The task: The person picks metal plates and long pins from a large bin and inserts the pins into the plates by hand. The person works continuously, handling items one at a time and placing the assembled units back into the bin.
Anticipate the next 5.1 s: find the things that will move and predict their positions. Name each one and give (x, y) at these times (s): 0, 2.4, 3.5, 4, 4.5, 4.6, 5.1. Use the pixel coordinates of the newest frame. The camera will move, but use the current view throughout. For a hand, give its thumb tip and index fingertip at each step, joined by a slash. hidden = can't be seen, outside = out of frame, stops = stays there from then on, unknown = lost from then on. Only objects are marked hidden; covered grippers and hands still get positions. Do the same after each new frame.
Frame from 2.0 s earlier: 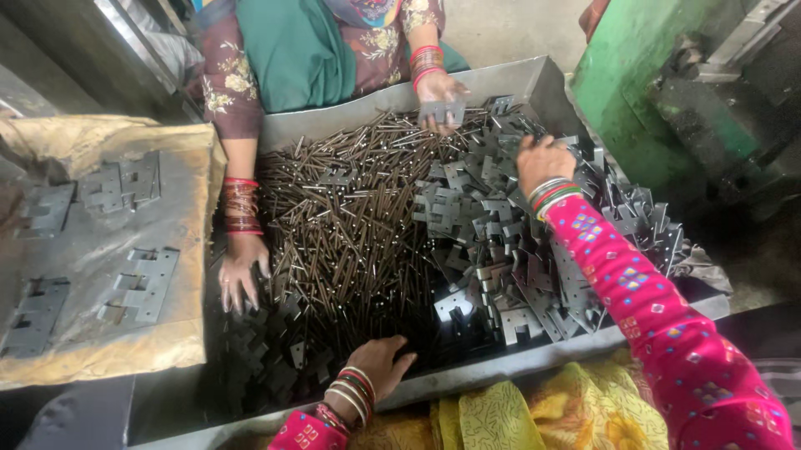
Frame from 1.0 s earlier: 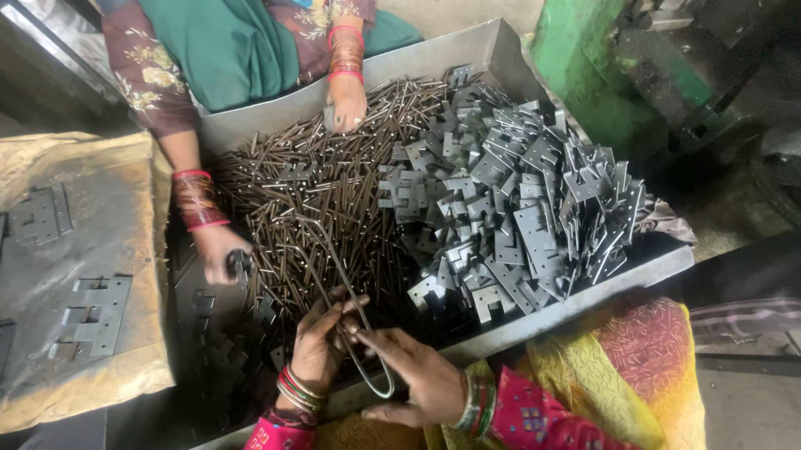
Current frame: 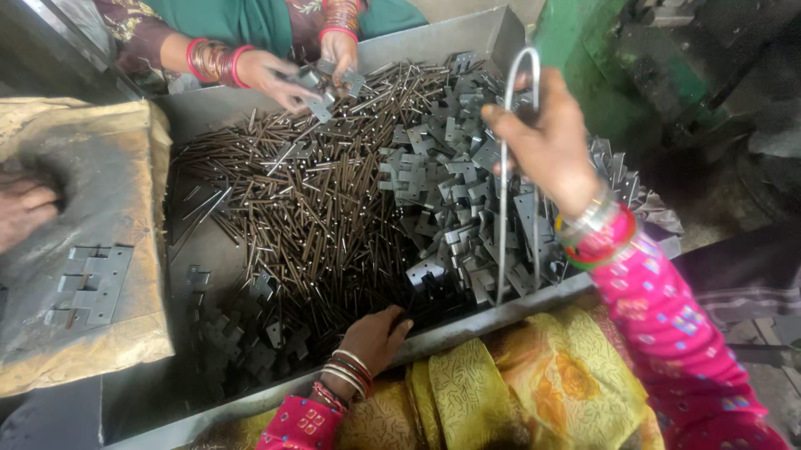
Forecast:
U-shaped metal rod tool: (519, 175) hidden (457, 87) (451, 102) (423, 61) (427, 63) (472, 156)

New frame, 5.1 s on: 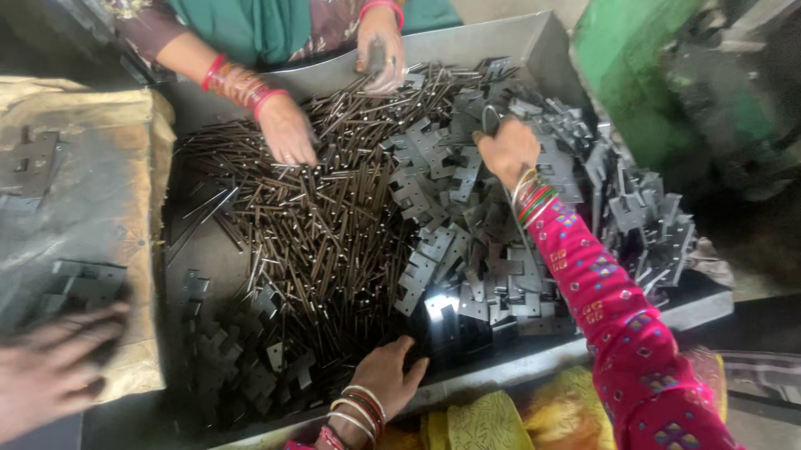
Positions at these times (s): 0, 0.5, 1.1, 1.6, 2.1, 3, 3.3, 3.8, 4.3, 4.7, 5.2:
U-shaped metal rod tool: (507, 181) (504, 107) (469, 209) (456, 118) (451, 127) (440, 144) (381, 227) (426, 371) (433, 310) (558, 178) (530, 197)
left hand: (424, 360)/(407, 340) (423, 359)/(408, 337) (423, 360)/(408, 342) (424, 356)/(409, 335) (425, 360)/(410, 340) (425, 357)/(410, 338) (426, 348)/(415, 335) (419, 357)/(435, 319) (443, 368)/(439, 322) (446, 375)/(442, 356) (449, 376)/(437, 356)
right hand: (475, 127)/(499, 130) (494, 10)/(514, 15) (429, 148)/(445, 143) (439, 12)/(457, 15) unknown

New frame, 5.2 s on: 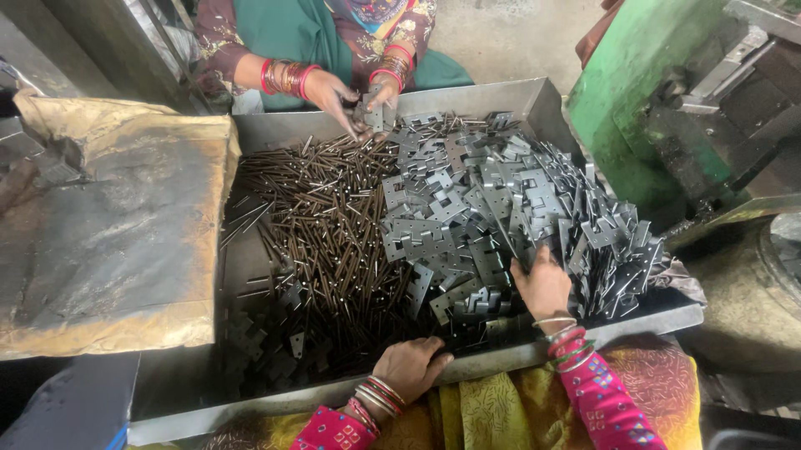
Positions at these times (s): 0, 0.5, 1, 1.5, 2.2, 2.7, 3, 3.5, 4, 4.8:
left hand: (448, 358)/(439, 345) (451, 360)/(438, 348) (450, 356)/(439, 345) (407, 341)/(402, 337) (325, 351)/(311, 356) (324, 348)/(308, 354) (275, 337)/(261, 332) (254, 342)/(237, 335) (226, 349)/(207, 337) (218, 347)/(197, 333)
right hand: (513, 260)/(541, 246) (536, 208)/(556, 201) (506, 263)/(520, 260) (432, 348)/(443, 351) (444, 401)/(442, 399) (489, 362)/(478, 354) (492, 358)/(484, 353) (528, 338)/(471, 346) (491, 358)/(487, 355) (488, 363)/(490, 368)

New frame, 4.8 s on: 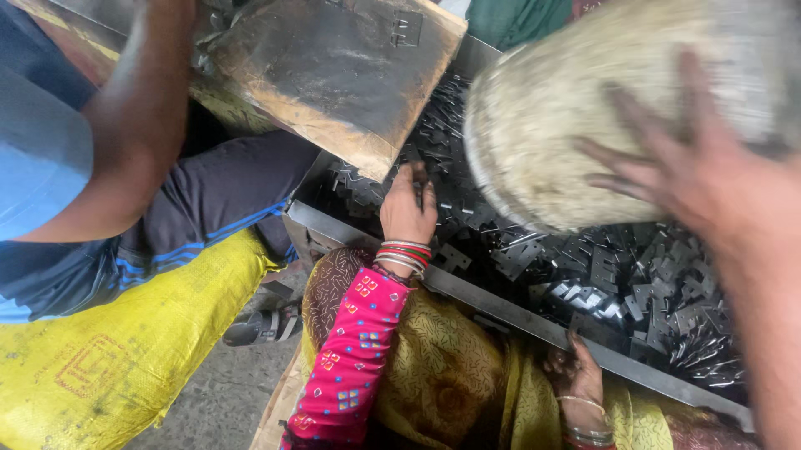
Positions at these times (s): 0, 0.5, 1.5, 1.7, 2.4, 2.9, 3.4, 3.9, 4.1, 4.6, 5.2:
notched steel hinge plate: hidden hidden hidden hidden (523, 228) (533, 239) (532, 194) (574, 240) (549, 210) (567, 203) (404, 52)
notched steel hinge plate: hidden hidden hidden hidden (578, 278) (557, 289) (671, 283) (598, 269) (594, 280) (588, 270) (404, 52)
long metal pin: hidden hidden hidden hidden hidden hidden (610, 284) (574, 276) (579, 279) (578, 268) (408, 48)
left hand: (427, 184)/(420, 165) (439, 193)/(433, 176) (527, 262)/(542, 254) (517, 274)/(535, 264) (522, 241)/(515, 235) (518, 213)/(511, 220) (514, 205)/(516, 188) (554, 247)/(552, 241) (534, 220)/(530, 215) (549, 222)/(548, 206) (380, 80)/(385, 58)
right hand: (574, 333)/(569, 339) (574, 331)/(568, 335) (567, 277)/(569, 267) (615, 271)/(621, 268) (582, 288)/(578, 291) (560, 312)/(553, 298) (639, 281)/(639, 276) (582, 260)/(576, 254) (590, 262)/(580, 257) (592, 255)/(577, 246) (548, 296)/(550, 277)

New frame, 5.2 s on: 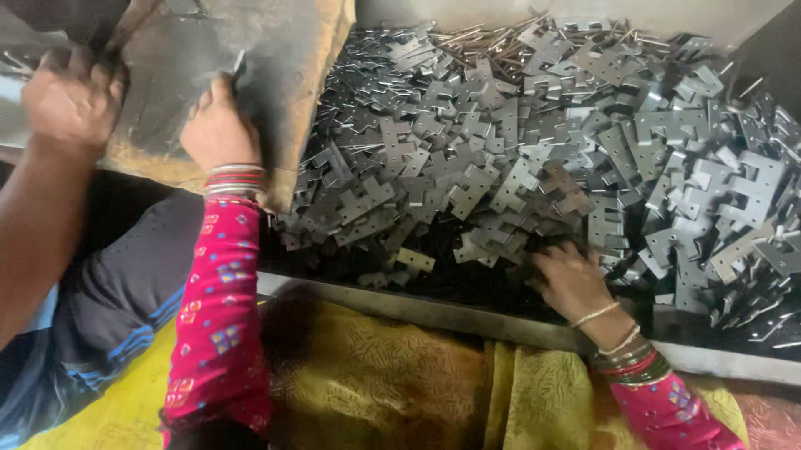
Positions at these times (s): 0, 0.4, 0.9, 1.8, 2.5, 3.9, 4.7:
notched steel hinge plate: (235, 72) (228, 115) (228, 115) (228, 115) (228, 115) (228, 115) hidden
notched steel hinge plate: (235, 72) (226, 117) (226, 117) (226, 117) (226, 117) (226, 117) hidden
long metal pin: (238, 65) (242, 117) (242, 117) (242, 117) (242, 117) (242, 117) hidden
notched steel hinge plate: hidden (536, 265) (602, 228) (454, 193) (505, 226) (170, 126) (170, 126)
notched steel hinge plate: hidden hidden (494, 210) (442, 199) (496, 229) (175, 128) (175, 128)
left hand: (241, 107)/(231, 81) (398, 152)/(388, 140) (483, 218)/(481, 212) (436, 190)/(442, 175) (494, 241)/(498, 214) (468, 203)/(465, 192) (461, 222)/(471, 199)
right hand: (535, 282)/(534, 257) (537, 270)/(540, 251) (646, 236)/(641, 241) (507, 287)/(495, 275) (511, 238)/(507, 227) (548, 225)/(564, 209) (586, 231)/(569, 230)

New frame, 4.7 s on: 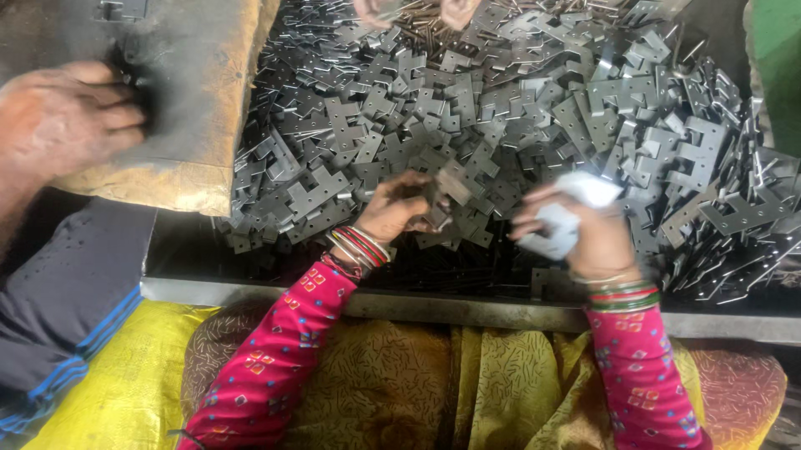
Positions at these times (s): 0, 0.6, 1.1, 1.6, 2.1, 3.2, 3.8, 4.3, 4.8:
tarnished steel hinge plate: (446, 191) (422, 173) (446, 191) (431, 164) (146, 105) (128, 125) (128, 125) (128, 125) hidden
notched steel hinge plate: (567, 215) (415, 192) (495, 231) (431, 166) (147, 108) (124, 129) (124, 129) (124, 129) hidden
long metal pin: hidden hidden (482, 225) (439, 168) hidden (147, 130) (147, 130) (147, 130) hidden
notched steel hinge plate: hidden hidden hidden hidden hidden hidden hidden (454, 191) (475, 227)
notched steel hinge plate: hidden hidden hidden hidden hidden hidden hidden (575, 222) (488, 226)
long metal pin: hidden hidden hidden hidden hidden hidden hidden (544, 215) (484, 218)
left hand: (424, 205)/(433, 180) (410, 183)/(408, 170) (457, 211)/(449, 187) (412, 186)/(413, 156) (143, 119)/(119, 87) (454, 226)/(455, 220) (452, 227)/(452, 222) (445, 198)/(440, 189) (479, 246)/(471, 205)
right hand: (549, 206)/(533, 206) (456, 275)/(457, 264) (512, 200)/(488, 199) (502, 206)/(535, 200) (518, 199)/(524, 192) (554, 197)/(533, 195) (514, 250)/(507, 239) (578, 185)/(570, 187) (498, 193)/(482, 204)

